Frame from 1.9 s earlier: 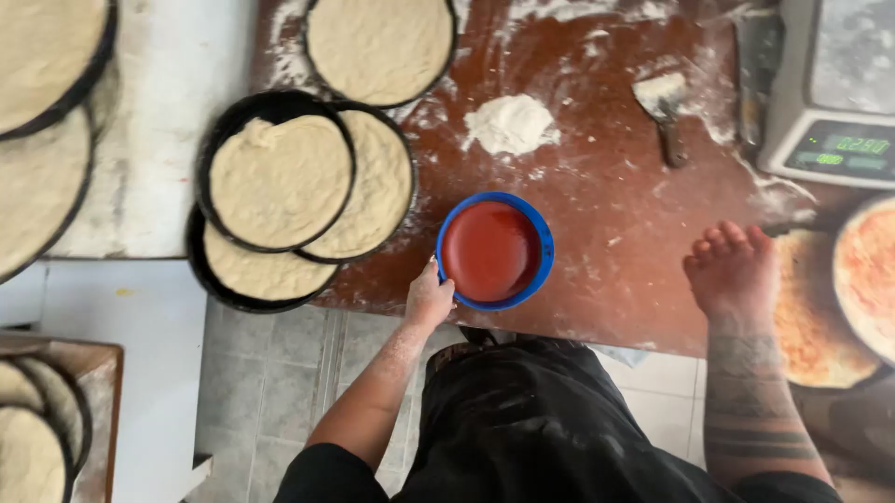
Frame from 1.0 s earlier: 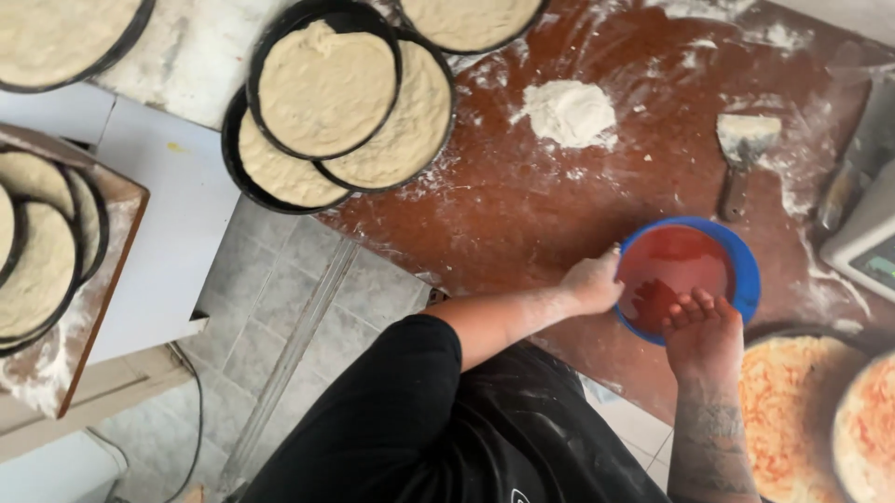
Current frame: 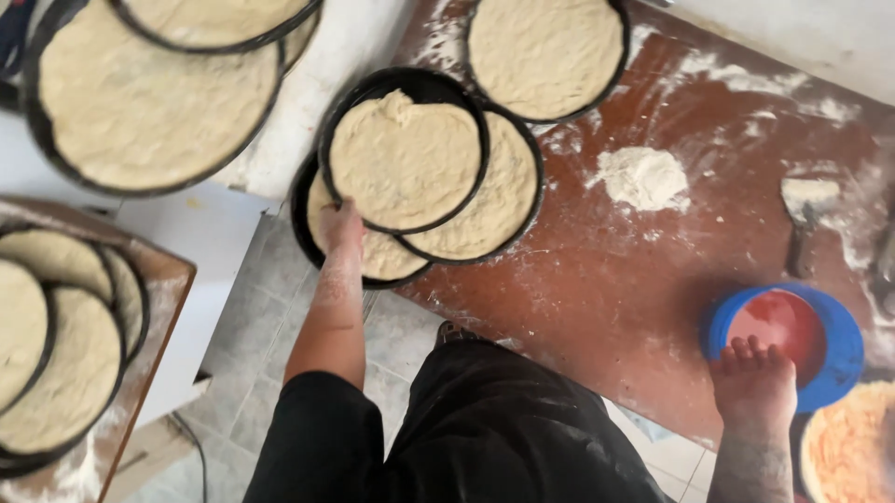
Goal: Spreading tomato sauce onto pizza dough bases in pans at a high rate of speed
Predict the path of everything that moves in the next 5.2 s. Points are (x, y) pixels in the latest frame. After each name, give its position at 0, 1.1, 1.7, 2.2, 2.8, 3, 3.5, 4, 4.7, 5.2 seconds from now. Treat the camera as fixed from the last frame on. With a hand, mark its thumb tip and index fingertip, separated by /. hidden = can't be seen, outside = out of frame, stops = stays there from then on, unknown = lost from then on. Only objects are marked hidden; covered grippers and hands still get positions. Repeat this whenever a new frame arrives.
black pan with folded-edge dough: (404, 151) (836, 180) (856, 193) stops
black pan with pizza base: (467, 184) (467, 184) (467, 184) (455, 180) (530, 253) (584, 296) (613, 303) stops
left hand: (349, 196)/(351, 199) (728, 174)/(716, 194) (713, 233)/(704, 215) (385, 182)/(374, 193) (455, 242)/(451, 257) (510, 280)/(505, 291) (542, 281)/(523, 295) stops
right hand: (766, 344)/(762, 348) (815, 376)/(800, 366) (822, 349)/(815, 352) (778, 342)/(776, 344) (788, 336)/(786, 331) (758, 331)/(774, 334) (797, 336)/(792, 347) (598, 345)/(605, 312) (613, 289)/(639, 254) (567, 370)/(558, 316)

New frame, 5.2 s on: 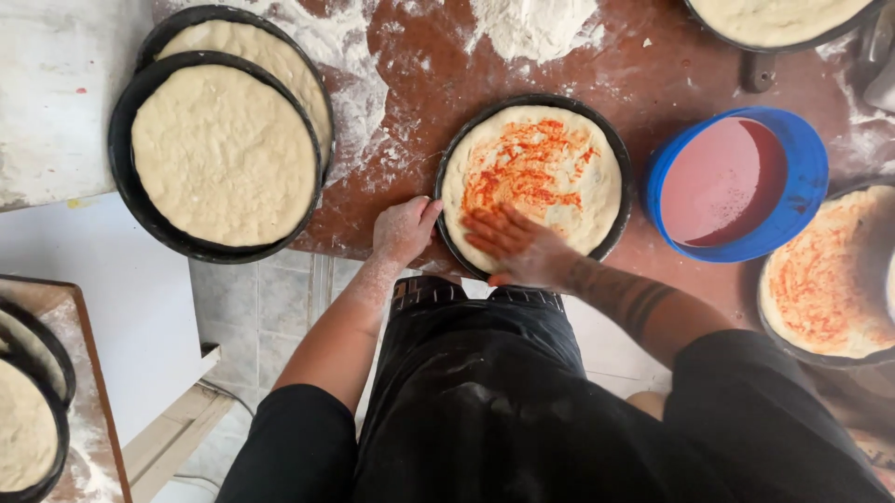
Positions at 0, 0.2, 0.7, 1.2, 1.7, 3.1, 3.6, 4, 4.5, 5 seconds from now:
left hand: (442, 203)/(430, 221) (440, 202)/(430, 217) (444, 189)/(435, 204) (432, 210)/(421, 223) (432, 175)/(419, 189) (452, 248)/(448, 263) (445, 170)/(431, 178) (461, 231)/(446, 244) (452, 184)/(439, 195) (456, 259)/(453, 276)
right hand: (481, 294)/(460, 235) (478, 222)/(475, 161) (476, 235)/(505, 188) (455, 193)/(461, 135) (471, 160)/(507, 113) (702, 180)/(711, 187) (498, 195)/(525, 155) (514, 164)/(572, 149) (477, 187)/(511, 132) (476, 172)/(506, 119)

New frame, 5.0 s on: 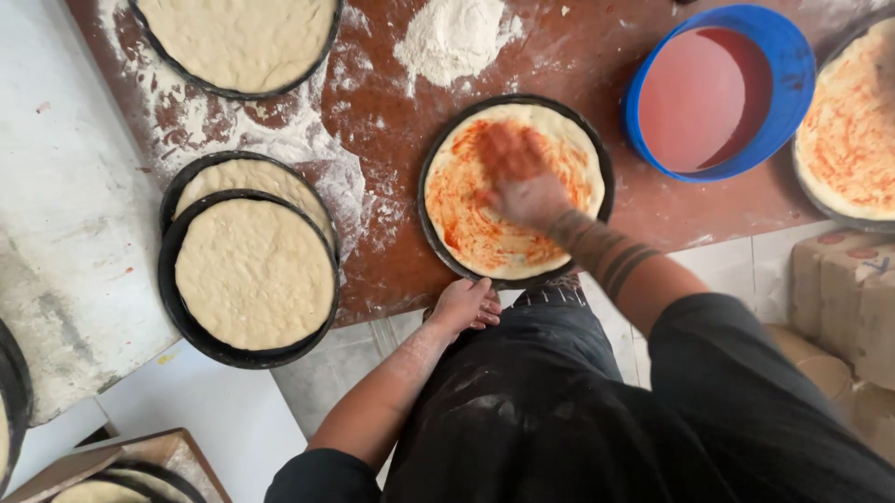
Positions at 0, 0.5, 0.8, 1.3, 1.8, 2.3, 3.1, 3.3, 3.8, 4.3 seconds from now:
black pan with pizza base: (516, 191) (516, 194) (515, 193) (516, 194) (511, 195) (506, 199) (519, 200) (528, 199) (588, 21) outside
left hand: (487, 279)/(492, 295) (488, 283)/(491, 299) (489, 281)/(493, 298) (490, 282)/(493, 296) (470, 273)/(482, 289) (435, 262)/(454, 271) (469, 267)/(461, 276) (470, 257)/(457, 254) (475, 138)/(461, 137) outside
right hand: (468, 195)/(474, 138) (499, 169)/(527, 120) (487, 244)/(500, 189) (532, 236)/(558, 189) (514, 321)/(489, 261) (462, 310)/(430, 261) (737, 106)/(724, 89) (766, 109)/(752, 98) (714, 139)/(718, 143) (727, 127)/(721, 117)

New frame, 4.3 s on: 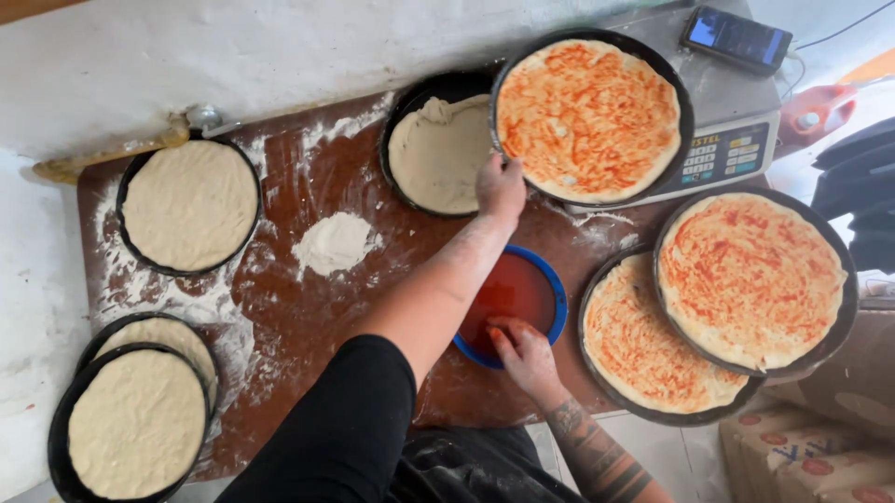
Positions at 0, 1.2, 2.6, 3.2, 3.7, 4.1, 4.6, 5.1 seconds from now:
black pan with pizza base: (590, 119) hidden hidden (508, 194) stops
deep black pan with pizza base: (130, 423) (152, 411) (64, 370) (182, 360) (320, 353) (345, 347) (335, 347) (335, 347)
left hand: (518, 156)/(514, 159) (93, 495)/(133, 487) outside/(7, 449) (165, 427)/(196, 410) (249, 413)/(263, 403) (272, 385)/(289, 380) (204, 462)/(238, 449) (228, 483)/(253, 475)
right hand: (490, 329)/(491, 321) (470, 320)/(483, 330) (492, 306)/(498, 300) (499, 312)/(500, 302) (486, 328)/(488, 309) (360, 383)/(348, 357) (283, 404)/(274, 369) (277, 374)/(263, 345)

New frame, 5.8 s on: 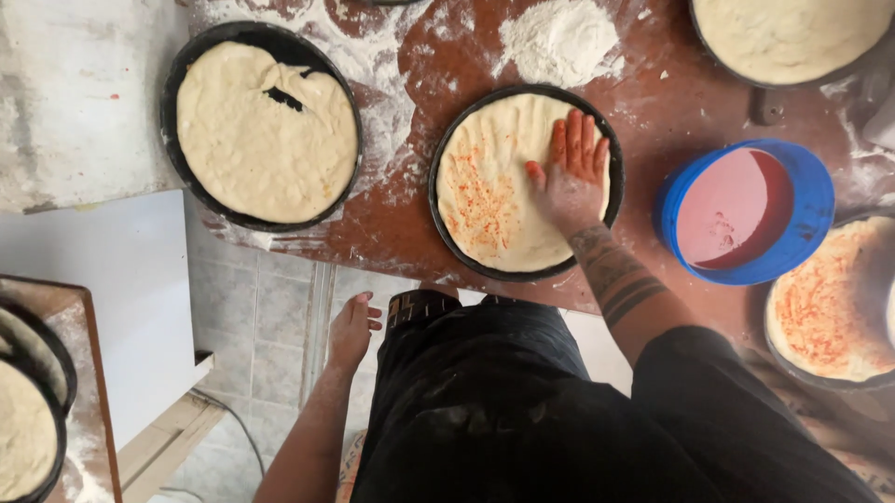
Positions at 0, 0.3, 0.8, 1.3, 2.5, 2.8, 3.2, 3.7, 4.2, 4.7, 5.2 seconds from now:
left hand: (360, 296)/(370, 296) (362, 302)/(373, 302) (390, 302)/(396, 302) (392, 314)/(393, 314) (357, 329)/(359, 327) (346, 332)/(349, 331) (343, 329)/(346, 327) (351, 332)/(351, 330) (368, 350)/(368, 347) (333, 299)/(336, 299) (329, 297)/(330, 297)
right hand: (525, 165)/(560, 121) (515, 213)/(547, 162) (466, 245)/(489, 186) (657, 205)/(665, 179) (502, 252)/(500, 215) (488, 193)/(509, 139) (431, 199)/(444, 147) (439, 191)/(460, 128) (470, 170)/(494, 114) (483, 158)/(522, 117) (498, 233)/(545, 196)

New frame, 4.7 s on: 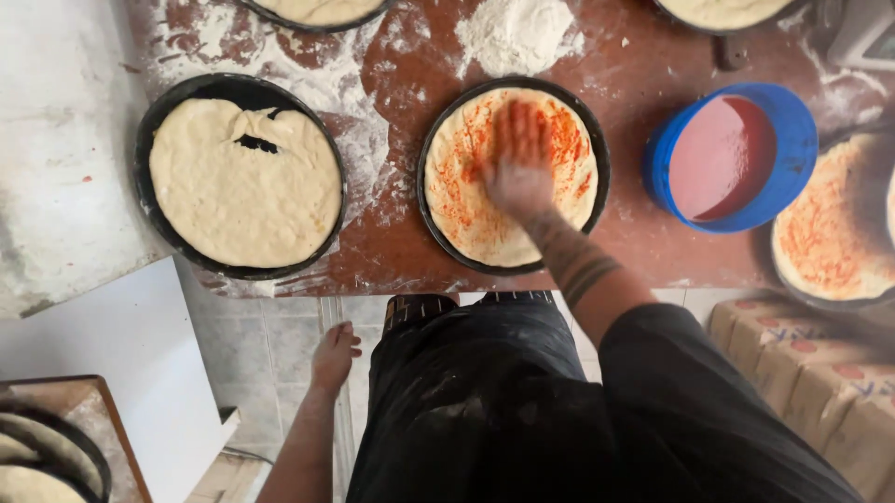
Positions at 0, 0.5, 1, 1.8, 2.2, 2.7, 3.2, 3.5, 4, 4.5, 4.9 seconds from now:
torn pizza dough base: (245, 183) (245, 183) (245, 183) (245, 183) (245, 183) (245, 183) (245, 183) (252, 171) (248, 172) (255, 173) (242, 165)
left hand: (348, 326)/(350, 325) (343, 325)/(344, 324) (407, 396)/(407, 393) (483, 440)/(481, 433) (474, 431)/(471, 425) (405, 366)/(401, 360) (223, 135)/(225, 106) (240, 123)/(252, 108) (234, 111)/(225, 93) (235, 128)/(237, 115) (198, 70)/(198, 66)
right hand: (467, 154)/(497, 106) (498, 224)/(536, 178) (522, 279)/(496, 222) (539, 247)/(496, 211) (570, 256)/(524, 224) (550, 211)/(534, 174) (332, 126)/(334, 116) (281, 130)/(283, 121) (270, 106)/(264, 99) (287, 143)/(289, 129) (280, 93)/(287, 92)

